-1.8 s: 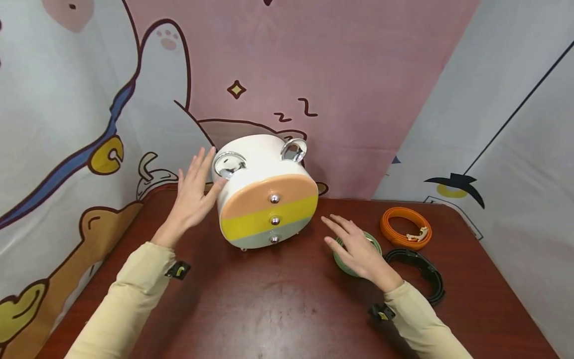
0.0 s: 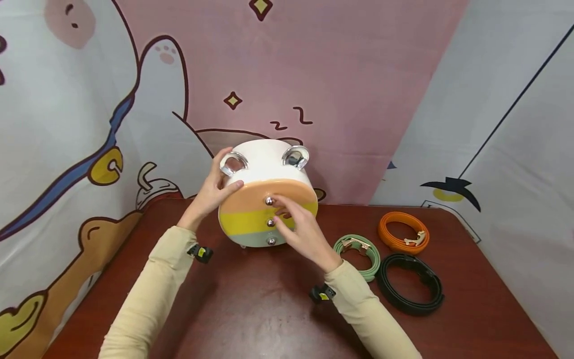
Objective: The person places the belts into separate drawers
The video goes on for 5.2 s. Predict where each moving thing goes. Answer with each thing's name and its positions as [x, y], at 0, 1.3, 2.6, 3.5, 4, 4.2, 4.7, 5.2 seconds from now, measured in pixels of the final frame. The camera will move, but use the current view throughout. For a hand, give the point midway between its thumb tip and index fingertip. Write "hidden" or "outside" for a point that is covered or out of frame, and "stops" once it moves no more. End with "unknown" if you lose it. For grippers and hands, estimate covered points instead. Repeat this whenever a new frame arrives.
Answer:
peach drawer: [267, 196] [269, 202] [270, 210] [271, 221] stops
right hand: [277, 208] [272, 211] [276, 229] [279, 244] [280, 251] [280, 254] [286, 254] [311, 245]

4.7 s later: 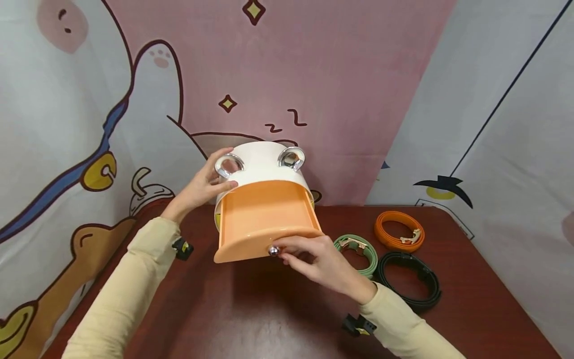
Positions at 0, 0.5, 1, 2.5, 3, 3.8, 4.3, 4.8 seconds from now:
right hand: [284, 253] [309, 244] [328, 236] [358, 232] [363, 235] [364, 237] [354, 239] [352, 239]

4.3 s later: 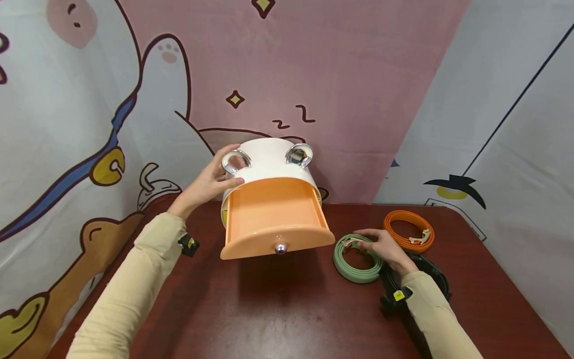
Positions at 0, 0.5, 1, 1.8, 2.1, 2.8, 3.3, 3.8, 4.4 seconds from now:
coiled green belt: [358, 257] [353, 257] [351, 252] [356, 244] [360, 237] [363, 226] [362, 220] [361, 213] [357, 203]
right hand: [362, 239] [360, 238] [361, 233] [368, 226] [371, 218] [376, 206] [375, 199] [373, 193] [371, 181]

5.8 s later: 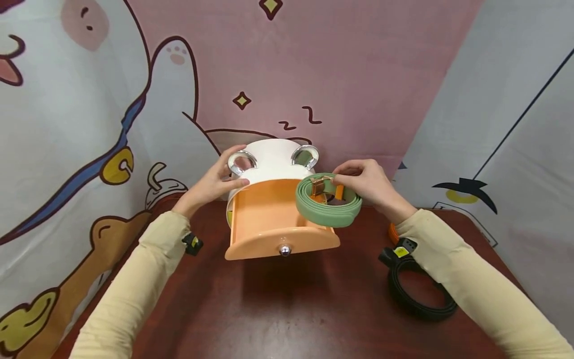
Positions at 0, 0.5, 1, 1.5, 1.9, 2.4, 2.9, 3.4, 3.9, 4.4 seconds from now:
coiled green belt: [328, 199] [311, 203] [298, 203] [291, 202] [288, 204] [283, 211] stops
right hand: [339, 178] [324, 184] [316, 186] [311, 189] [307, 190] [298, 188] [302, 190] [314, 203] [319, 227] [309, 254]

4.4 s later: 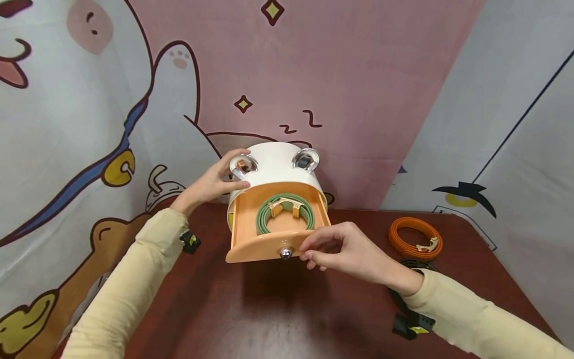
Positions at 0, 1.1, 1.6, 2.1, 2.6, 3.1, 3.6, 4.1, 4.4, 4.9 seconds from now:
peach drawer: [282, 229] [282, 229] [281, 226] [280, 222] [280, 216] [279, 209] [277, 203] [277, 198] stops
right hand: [309, 256] [290, 265] [288, 259] [285, 250] [285, 241] [284, 229] [283, 220] [282, 212] stops

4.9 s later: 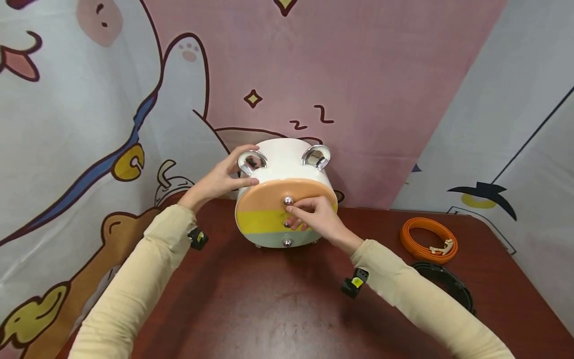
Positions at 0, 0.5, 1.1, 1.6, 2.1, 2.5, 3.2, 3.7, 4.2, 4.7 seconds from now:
yellow drawer: [283, 221] [283, 221] [283, 221] [285, 223] [285, 226] [285, 229] [287, 233] [287, 237] [289, 242] [290, 246]
right hand: [292, 212] [296, 229] [290, 233] [289, 227] [289, 232] [289, 235] [289, 242] [290, 249] [292, 255] [294, 262]

